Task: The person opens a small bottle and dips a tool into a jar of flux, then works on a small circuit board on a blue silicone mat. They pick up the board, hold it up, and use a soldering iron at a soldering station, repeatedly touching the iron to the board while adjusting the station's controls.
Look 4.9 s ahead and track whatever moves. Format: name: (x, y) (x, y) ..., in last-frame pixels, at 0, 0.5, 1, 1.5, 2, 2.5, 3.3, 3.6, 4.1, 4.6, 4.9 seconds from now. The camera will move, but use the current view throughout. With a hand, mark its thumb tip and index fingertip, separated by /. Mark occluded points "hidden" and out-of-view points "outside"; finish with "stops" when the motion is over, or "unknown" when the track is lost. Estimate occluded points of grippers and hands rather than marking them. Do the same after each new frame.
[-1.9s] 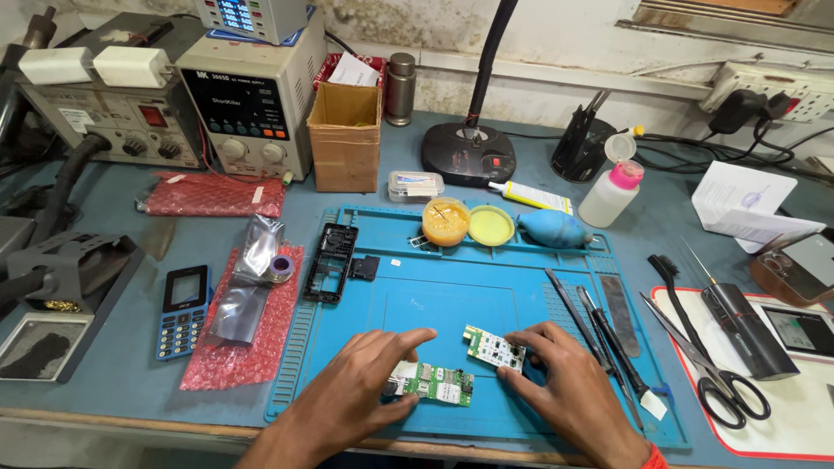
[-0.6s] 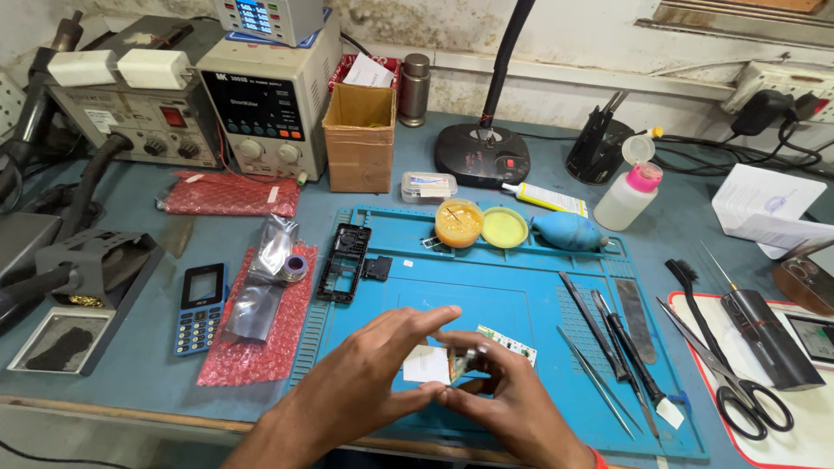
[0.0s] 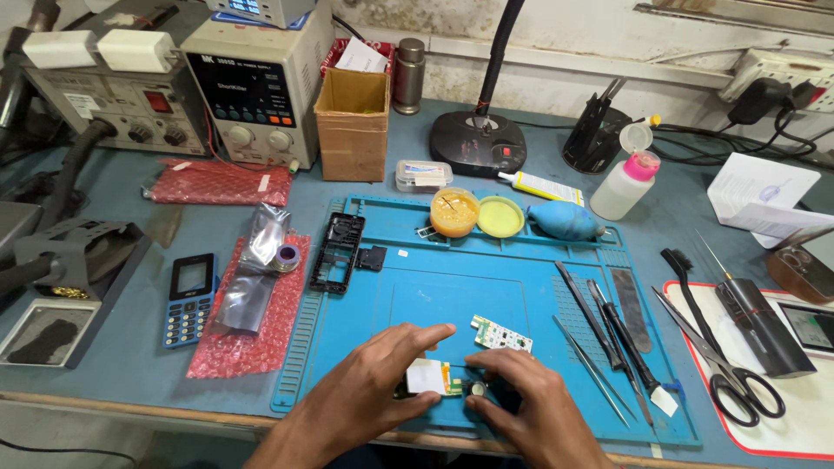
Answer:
round jar of orange flux: (453, 212) (453, 212) (453, 212) (453, 212) (460, 217) (450, 287) (454, 318) (455, 316) stops
thin flux applicator stick: (448, 202) (448, 202) (448, 202) (456, 225) (464, 248) (473, 273) (470, 315) (473, 319) (472, 323) (477, 313) (493, 318)
left hand: (436, 401)/(451, 325) (429, 400)/(446, 328) (432, 403)/(443, 325) (457, 281)/(425, 206) (470, 223)/(456, 140) (464, 321)/(455, 216) (466, 351)/(462, 249) (468, 351)/(465, 249) (469, 350)/(465, 251) (471, 345)/(453, 244) (472, 346)/(449, 244)
right hand: (469, 406)/(467, 357) (474, 397)/(473, 362) (509, 302)/(509, 280) (451, 200)/(452, 183) (456, 194)/(451, 185) (476, 262)/(476, 250) (472, 304)/(477, 292) (476, 308)/(480, 297) (477, 311)/(484, 302) (490, 300)/(492, 287) (508, 310)/(510, 308)

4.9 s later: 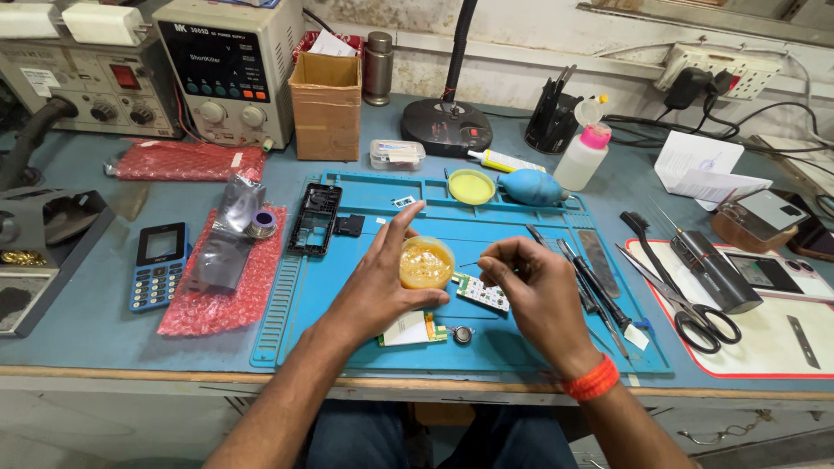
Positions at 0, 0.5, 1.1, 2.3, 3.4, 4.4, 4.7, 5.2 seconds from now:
thin flux applicator stick: (469, 263) (471, 321) (448, 328) (439, 328) stops
left hand: (450, 304)/(420, 200) (422, 310)/(383, 247) (406, 345)/(400, 305) stops
right hand: (484, 263)/(485, 264) (488, 315)/(481, 309) (462, 336)/(458, 324) (451, 337)/(450, 325) (450, 339)/(447, 326) (450, 340)/(450, 328) stops

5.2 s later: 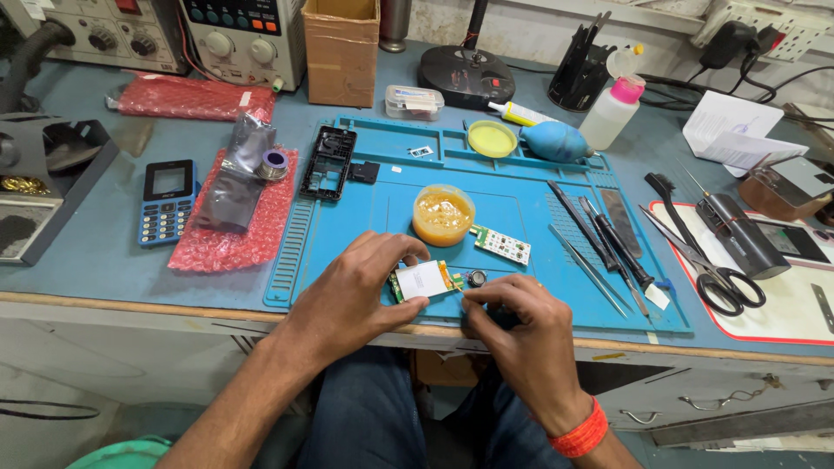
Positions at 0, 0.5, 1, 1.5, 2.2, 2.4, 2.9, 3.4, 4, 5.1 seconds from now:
thin flux applicator stick: (460, 289) (461, 287) (474, 235) (449, 194) (453, 197) (454, 197) (454, 198) (467, 222) (456, 275) (458, 279)
right hand: (468, 305)/(470, 291) (473, 301)/(473, 290) (484, 244)/(488, 235) (464, 192)/(459, 185) (469, 191)/(464, 189) (465, 195)/(463, 194) (467, 193)/(469, 197) (484, 224)/(482, 223) (467, 285)/(467, 271) (470, 294)/(469, 278)

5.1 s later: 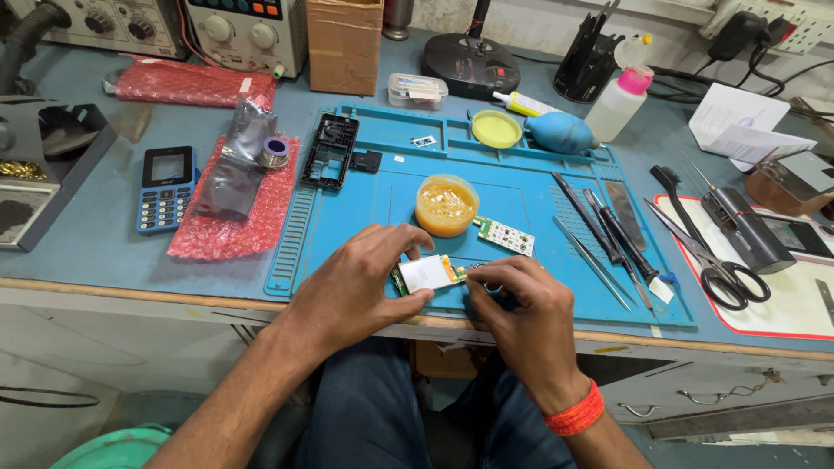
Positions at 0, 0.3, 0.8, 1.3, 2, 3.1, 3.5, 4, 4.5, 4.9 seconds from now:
right hand: (473, 287)/(472, 270) (473, 287)/(474, 272) (473, 291)/(473, 274) (477, 291)/(476, 275) (477, 287)/(479, 273) (474, 280)/(477, 269) (473, 282)/(477, 270) (476, 282)/(479, 270) (476, 288)/(479, 272) (487, 269)/(490, 262)

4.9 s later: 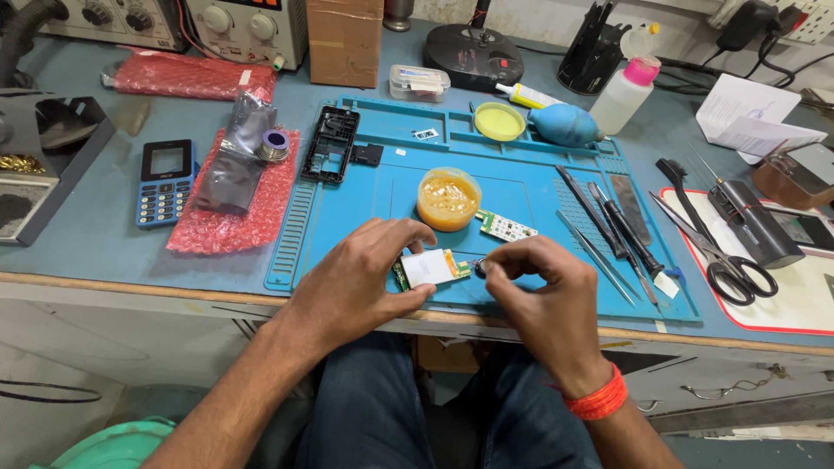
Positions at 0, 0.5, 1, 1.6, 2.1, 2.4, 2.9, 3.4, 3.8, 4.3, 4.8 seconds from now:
green circuit board with white display: (430, 268) (431, 268) (440, 269) (414, 231) (426, 223) stops
thin flux applicator stick: (477, 262) (507, 200) (453, 185) (491, 148) (470, 192) (464, 195) (465, 201) (469, 200) (468, 199) (477, 200) (452, 251)
left hand: (428, 294)/(426, 242) (427, 291)/(428, 240) (440, 292)/(437, 240) (408, 229)/(412, 220) (402, 209)/(428, 222) (402, 209)/(427, 220) (401, 211)/(426, 222) (403, 213)/(427, 221) (401, 208)/(427, 219) (399, 209)/(421, 214) (402, 209)/(418, 206)
right hand: (489, 265)/(492, 258) (516, 203)/(519, 196) (464, 180)/(461, 174) (505, 154)/(506, 146) (483, 208)/(485, 194) (475, 210)/(477, 195) (479, 215)/(479, 201) (481, 216)/(482, 204) (483, 213)/(482, 200) (496, 222)/(497, 209) (473, 268)/(473, 253)

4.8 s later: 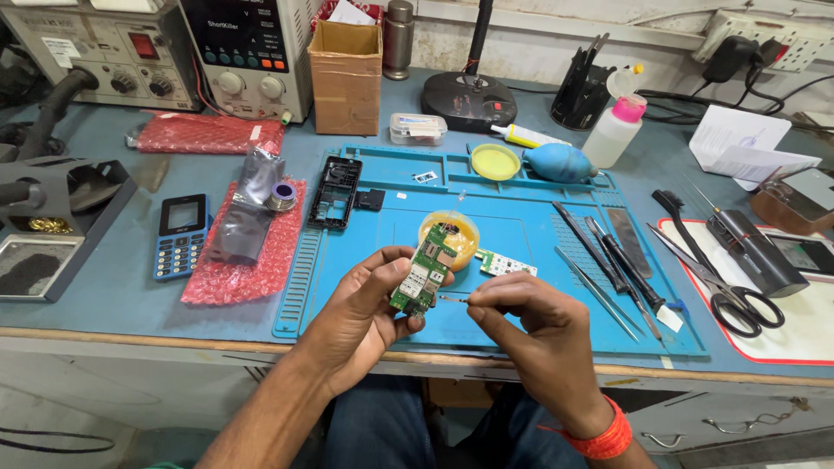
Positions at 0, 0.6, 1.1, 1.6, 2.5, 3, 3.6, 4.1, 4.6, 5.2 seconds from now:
green circuit board with white display: (425, 271) (427, 271) (425, 271) (422, 271) (425, 273) (427, 273) (431, 273) (426, 269) (414, 294) (421, 313)
thin flux applicator stick: (453, 300) (460, 298) (453, 298) (452, 304) (450, 306) (457, 303) (456, 306) (462, 305) (455, 235) (454, 237)
left hand: (403, 261)/(418, 255) (405, 265)/(417, 256) (399, 265)/(411, 251) (398, 269)/(409, 248) (405, 277)/(413, 250) (407, 277)/(413, 252) (412, 279)/(414, 254) (408, 278)/(409, 252) (417, 315)/(416, 266) (416, 339)/(430, 291)
right hand: (475, 315)/(474, 301) (482, 314)/(480, 307) (472, 312)/(469, 303) (462, 324)/(465, 313) (459, 321)/(458, 311) (466, 325)/(470, 315) (463, 324)/(465, 315) (472, 324)/(474, 318) (467, 233)/(466, 224) (481, 292)/(468, 277)

